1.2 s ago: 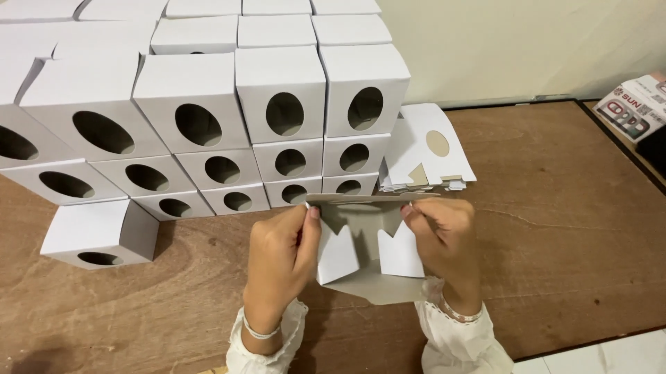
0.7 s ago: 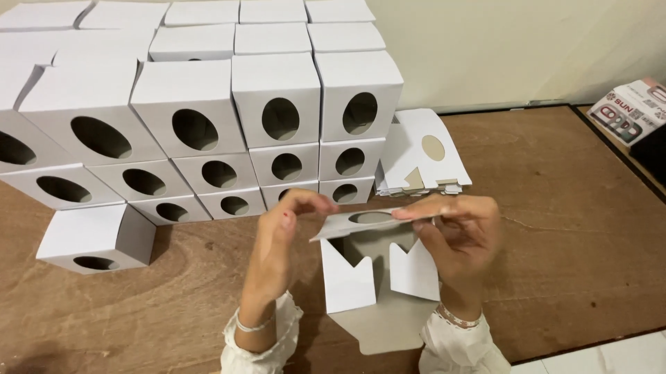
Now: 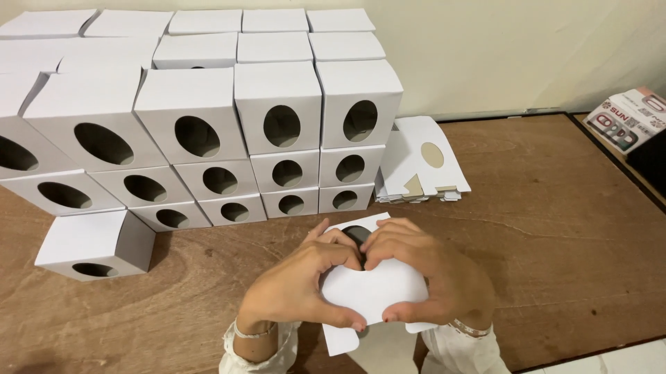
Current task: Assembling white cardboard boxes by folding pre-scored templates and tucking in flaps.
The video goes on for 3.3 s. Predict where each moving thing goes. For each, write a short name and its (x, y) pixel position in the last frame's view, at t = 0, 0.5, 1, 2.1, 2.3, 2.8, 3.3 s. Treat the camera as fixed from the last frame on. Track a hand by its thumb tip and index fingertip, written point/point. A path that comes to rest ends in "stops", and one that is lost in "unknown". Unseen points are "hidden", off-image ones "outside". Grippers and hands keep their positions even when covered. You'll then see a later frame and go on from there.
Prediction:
white cardboard box with oval window: (373, 289) (376, 296) (373, 290) (346, 218) (354, 215) (374, 213) (342, 191)
left hand: (362, 331)/(364, 280) (368, 337)/(362, 300) (356, 260)/(374, 250) (306, 214)/(302, 231) (319, 222)/(315, 236) (329, 231)/(340, 235) (329, 246)/(326, 247)
right hand: (381, 317)/(366, 272) (390, 327)/(374, 277) (376, 252)/(372, 249) (359, 260)/(393, 157) (364, 284)/(401, 161) (383, 234)/(408, 155) (377, 223)/(419, 166)

